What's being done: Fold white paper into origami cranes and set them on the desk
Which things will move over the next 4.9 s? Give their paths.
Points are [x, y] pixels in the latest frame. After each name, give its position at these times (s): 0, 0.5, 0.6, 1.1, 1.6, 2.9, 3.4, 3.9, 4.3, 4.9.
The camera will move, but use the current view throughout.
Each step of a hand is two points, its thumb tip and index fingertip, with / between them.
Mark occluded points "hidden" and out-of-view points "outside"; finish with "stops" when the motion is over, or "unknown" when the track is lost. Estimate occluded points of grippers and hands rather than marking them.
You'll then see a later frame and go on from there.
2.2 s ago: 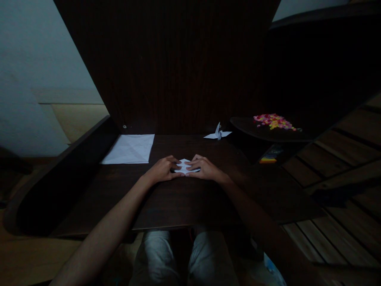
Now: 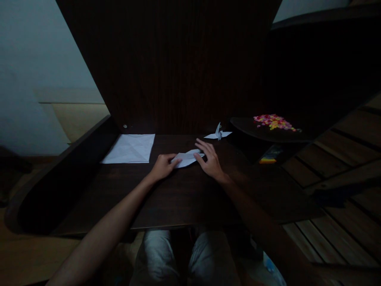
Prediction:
partly folded white origami paper: [187, 159] [187, 158] [187, 159] [191, 163] [190, 164] [187, 163] [182, 159] [185, 162] [186, 167] [180, 159]
left hand: [182, 160]/[182, 159] [184, 160]/[185, 158] [185, 162]/[186, 160] [183, 156]/[187, 165] [188, 164]/[190, 165] [188, 165]/[188, 162] [185, 160]/[184, 158] [188, 163]/[187, 162] [190, 170]/[192, 168] [184, 158]/[183, 157]
right hand: [196, 155]/[194, 145] [189, 159]/[187, 157] [188, 159]/[187, 159] [189, 161]/[189, 159] [189, 162]/[189, 161] [192, 154]/[190, 156] [191, 159]/[191, 158] [187, 162]/[191, 162] [188, 158]/[193, 167] [185, 165]/[190, 171]

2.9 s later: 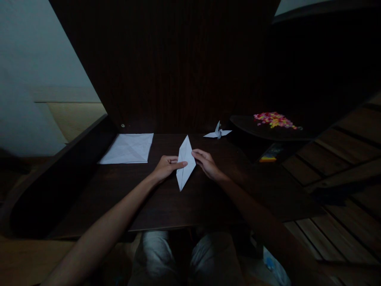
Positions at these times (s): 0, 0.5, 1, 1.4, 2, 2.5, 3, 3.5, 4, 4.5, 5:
partly folded white origami paper: [186, 163] [182, 158] [184, 161] [185, 167] [179, 158] [182, 169] [181, 163] [182, 162] [184, 163] stops
left hand: [187, 164]/[187, 162] [184, 159]/[183, 158] [187, 163]/[186, 162] [189, 169]/[191, 167] [183, 157]/[182, 157] [187, 171]/[187, 170] [186, 162]/[186, 161] [183, 159]/[182, 157] [184, 160]/[183, 148] [183, 158]/[182, 149] [178, 157]/[183, 156]
right hand: [192, 154]/[189, 156] [190, 159]/[190, 157] [187, 162]/[191, 162] [188, 157]/[192, 167] [184, 165]/[189, 171] [191, 155]/[196, 146] [185, 165]/[184, 150] [187, 161]/[188, 154] [187, 161]/[188, 152] [189, 158]/[189, 153] [191, 160]/[188, 157]

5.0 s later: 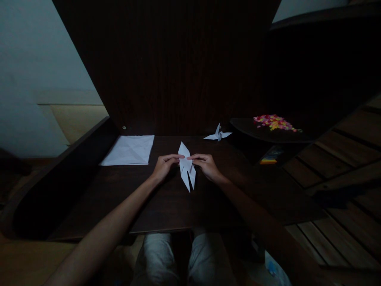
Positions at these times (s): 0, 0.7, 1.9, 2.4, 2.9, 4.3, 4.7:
left hand: [179, 159]/[183, 158] [181, 159]/[181, 158] [183, 162]/[177, 157] [184, 161]/[178, 160] [186, 163]/[179, 162] [187, 164]/[186, 165] [184, 161]/[184, 160]
right hand: [191, 162]/[189, 159] [191, 159]/[190, 158] [186, 164]/[190, 158] [186, 164]/[191, 161] [187, 164]/[192, 162] [188, 162]/[188, 158] [189, 160]/[192, 151]

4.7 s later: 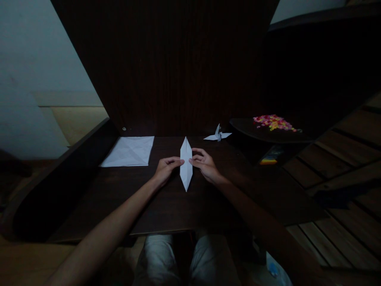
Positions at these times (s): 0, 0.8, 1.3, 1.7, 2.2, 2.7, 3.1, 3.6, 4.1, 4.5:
partly folded white origami paper: [186, 164] [186, 163] [184, 163] [183, 163] [184, 166] [184, 167] [186, 171] [186, 173] [180, 162] [181, 163]
left hand: [184, 162]/[184, 161] [185, 162]/[184, 162] [184, 161]/[183, 160] [184, 161]/[182, 155] [188, 165]/[184, 160] [187, 165]/[185, 160] [191, 169]/[192, 167] [191, 170]/[193, 169] [183, 159]/[182, 160] [182, 159]/[183, 160]
right hand: [189, 161]/[192, 151] [189, 162]/[189, 159] [189, 161]/[190, 157] [189, 161]/[190, 157] [188, 163]/[189, 162] [188, 162]/[192, 157] [189, 160]/[192, 165] [189, 159]/[191, 163] [184, 166]/[188, 173] [186, 163]/[188, 166]

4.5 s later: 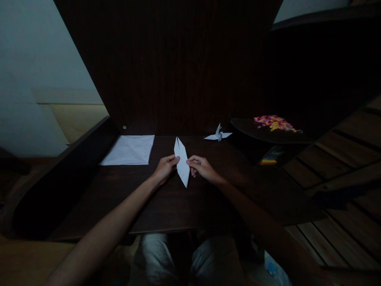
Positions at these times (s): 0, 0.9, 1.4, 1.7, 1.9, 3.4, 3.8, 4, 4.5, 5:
partly folded white origami paper: [182, 162] [187, 163] [186, 164] [186, 164] [186, 165] [189, 176] [190, 185] [189, 181] [185, 166] [187, 165]
left hand: [182, 158]/[184, 159] [181, 165]/[183, 157] [185, 164]/[184, 157] [186, 162]/[184, 161] [186, 162]/[183, 160] [190, 167]/[185, 170] [193, 176]/[190, 178] [191, 172]/[191, 172] [184, 159]/[181, 162] [184, 160]/[176, 152]

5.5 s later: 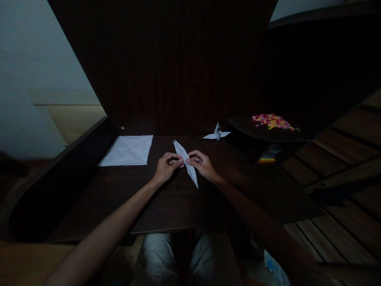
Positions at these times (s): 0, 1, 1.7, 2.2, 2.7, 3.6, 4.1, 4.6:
partly folded white origami paper: [186, 163] [184, 163] [185, 162] [183, 155] [181, 152] [185, 158] [185, 162] [187, 165]
left hand: [184, 161]/[182, 161] [183, 160]/[178, 151] [183, 167]/[183, 157] [184, 164]/[182, 157] [183, 161]/[180, 159] [185, 163]/[185, 159] [187, 164]/[186, 163] [188, 166]/[187, 168]
right hand: [186, 161]/[188, 158] [188, 161]/[185, 158] [191, 161]/[187, 157] [189, 162]/[186, 158] [187, 161]/[187, 160] [187, 159]/[189, 160] [186, 159]/[190, 165] [186, 159]/[192, 167]

